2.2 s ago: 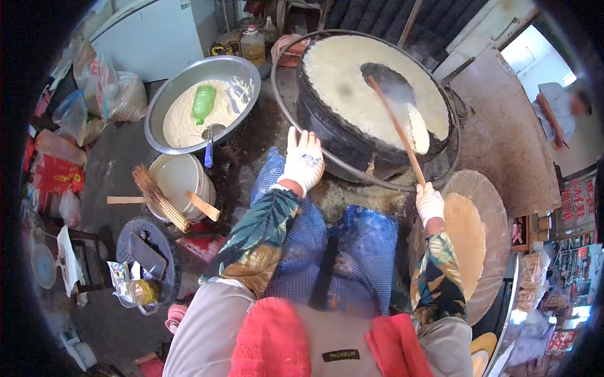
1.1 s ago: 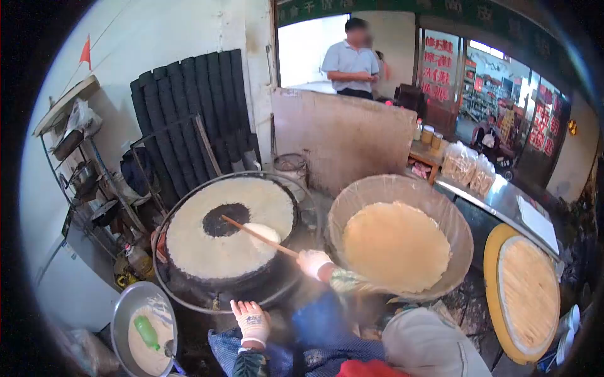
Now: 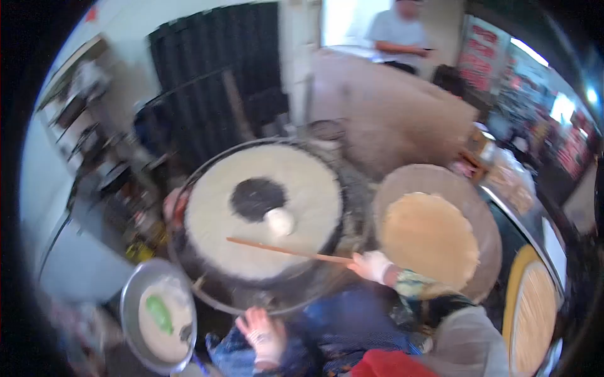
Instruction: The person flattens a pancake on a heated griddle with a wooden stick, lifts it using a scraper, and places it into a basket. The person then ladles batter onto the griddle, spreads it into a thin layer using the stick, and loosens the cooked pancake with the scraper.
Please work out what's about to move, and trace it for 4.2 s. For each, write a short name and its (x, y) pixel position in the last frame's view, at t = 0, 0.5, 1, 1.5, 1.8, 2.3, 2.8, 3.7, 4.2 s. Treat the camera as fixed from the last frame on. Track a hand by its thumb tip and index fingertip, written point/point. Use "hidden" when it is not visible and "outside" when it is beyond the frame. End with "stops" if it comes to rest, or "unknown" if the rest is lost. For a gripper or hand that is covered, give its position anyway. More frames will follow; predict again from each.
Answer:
round black griddle with metal ring: (264, 221) (267, 219) (265, 222) (257, 234) (254, 234) (253, 239) (254, 238) (258, 231) (272, 220)
long flat wooden stick: (294, 252) (301, 236) (300, 232) (300, 216) (295, 212) (302, 214) (296, 222) (298, 222) (307, 214)
white lump of dough: (279, 221) (279, 215) (273, 212) (274, 204) (274, 201) (275, 200) (270, 204) (277, 196) (286, 193)
left hand: (279, 324)/(262, 311) (250, 320)/(234, 308) (287, 323)/(268, 310) (260, 321)/(245, 310) (239, 317)/(228, 306) (261, 315)/(254, 304) (286, 321)/(274, 309) (223, 308)/(209, 296) (280, 325)/(265, 310)
right hand: (348, 266)/(357, 261) (352, 261)/(361, 258) (348, 258)/(354, 254) (347, 239)/(356, 236) stops

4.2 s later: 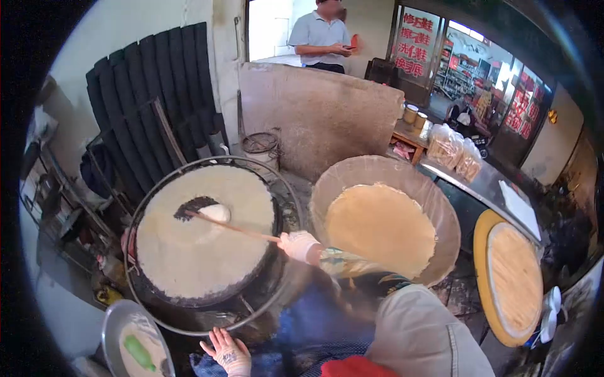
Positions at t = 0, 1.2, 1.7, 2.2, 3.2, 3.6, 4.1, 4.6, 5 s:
long flat wooden stick: (238, 229) (240, 232) (238, 223) (252, 243) (209, 265) (217, 276) (237, 279) (218, 256) (244, 231)
metal ladle with blue handle: hidden hidden hidden hidden outside outside (142, 315) (208, 255) (177, 264)
white lump of dough: (214, 213) (215, 218) (212, 211) (205, 218) (174, 232) (178, 248) (200, 239) (197, 232) (167, 238)
left hand: (239, 342)/(221, 330) (236, 330)/(229, 324) (180, 332)/(181, 332) (165, 318)/(166, 312) outside outside (178, 361)/(162, 350) (245, 274)/(231, 269) (181, 293)/(180, 292)
right hand: (283, 246)/(290, 242) (291, 248)/(299, 244) (280, 229)/(294, 235) (279, 282)/(278, 271) (232, 294)/(232, 285) (240, 306)/(235, 297) (268, 321)/(263, 312) (262, 315)/(255, 307) (277, 264)/(275, 256)

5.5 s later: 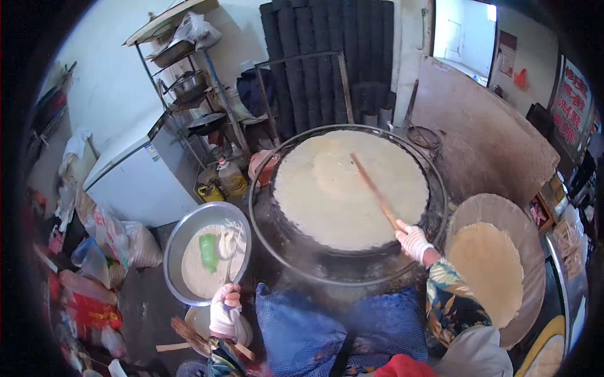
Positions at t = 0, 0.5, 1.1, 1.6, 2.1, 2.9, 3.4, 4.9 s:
long flat wooden stick: (377, 193) (374, 195) (358, 221) (393, 201) (332, 243) (406, 174) (417, 186) (237, 344)
metal ladle with blue handle: (228, 264) (226, 278) stops
white lump of dough: (227, 243) (229, 269) hidden hidden hidden hidden hidden hidden
left hand: (226, 285)/(231, 287) (229, 289)/(220, 282) (327, 288)/(323, 278) (385, 293)/(377, 277) (370, 289)/(366, 280) (265, 248)/(265, 245) (263, 238)/(264, 239) (356, 334)/(358, 326)
right hand: (398, 235)/(397, 222) (395, 238)/(395, 224) (388, 278)/(386, 267) (405, 242)/(402, 236) (376, 297)/(374, 283) (425, 207)/(425, 201) (432, 226)/(432, 215) (357, 346)/(336, 358)

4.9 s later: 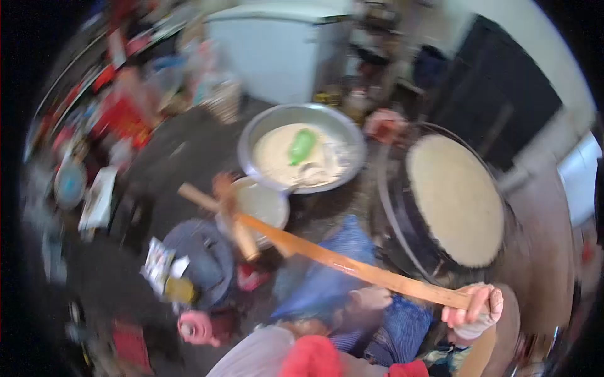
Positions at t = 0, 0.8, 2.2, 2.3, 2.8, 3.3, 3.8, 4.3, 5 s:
long flat wooden stick: (354, 268) (452, 291) (465, 290) (466, 278) (407, 209) (467, 289) (426, 220) (443, 255) (416, 209)
left hand: (383, 313)/(388, 307) (467, 303)/(488, 280) (476, 281)/(491, 262) (475, 270)/(485, 252) (418, 199)/(426, 174) (476, 279)/(492, 257) (434, 212)/(440, 187) (460, 253)/(473, 224) (426, 199)/(431, 174)
right hand: (493, 306)/(465, 313) (426, 366)/(434, 354) (449, 334)/(450, 328) (456, 322)/(456, 314) (426, 268)/(425, 256) (443, 334)/(445, 328) (439, 279)/(434, 267) (421, 329)/(428, 318) (427, 269)/(428, 256)

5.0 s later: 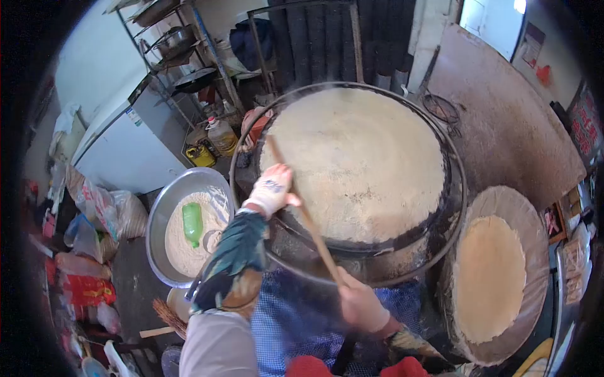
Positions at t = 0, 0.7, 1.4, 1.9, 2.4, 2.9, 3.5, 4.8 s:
long flat wooden stick: (306, 215) (432, 262) (325, 232) (298, 233) (326, 270) (418, 261) (314, 259) (408, 267)
left hand: (298, 206)/(288, 172) (428, 257)/(433, 216) (320, 226)/(312, 188) (285, 266)/(276, 251) (354, 330)/(350, 306) (410, 256)/(414, 215) (304, 252)/(295, 214) (404, 264)/(405, 221)
right hand: (341, 292)/(338, 271) (429, 349)/(429, 332) (369, 316)/(359, 300) (347, 304)/(345, 283) (382, 346)/(379, 325) (428, 342)/(420, 328) (358, 333)/(355, 314) (411, 350)/(410, 338)

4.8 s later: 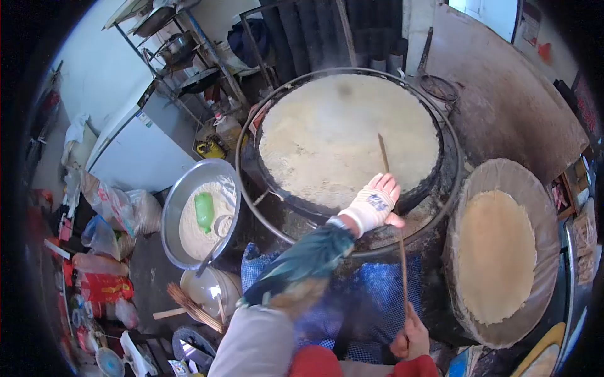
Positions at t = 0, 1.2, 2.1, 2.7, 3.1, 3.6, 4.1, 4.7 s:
long flat wooden stick: (398, 231) (379, 171) (436, 220) (341, 182) (322, 225) (390, 207) (289, 208) (355, 173)
left hand: (394, 228)/(392, 186) (378, 166)/(369, 142) (426, 216)/(431, 175) (337, 179)/(329, 148) (322, 227)/(308, 184) (386, 214)/(388, 172) (267, 233)/(254, 198) (353, 264)/(351, 260)
right hand: (406, 320)/(407, 308) (404, 241)/(398, 230) (418, 309)/(420, 297) (368, 257)/(367, 241) (363, 310)/(367, 290) (396, 300)/(397, 283) (341, 281)/(343, 260) (399, 249)/(399, 236)

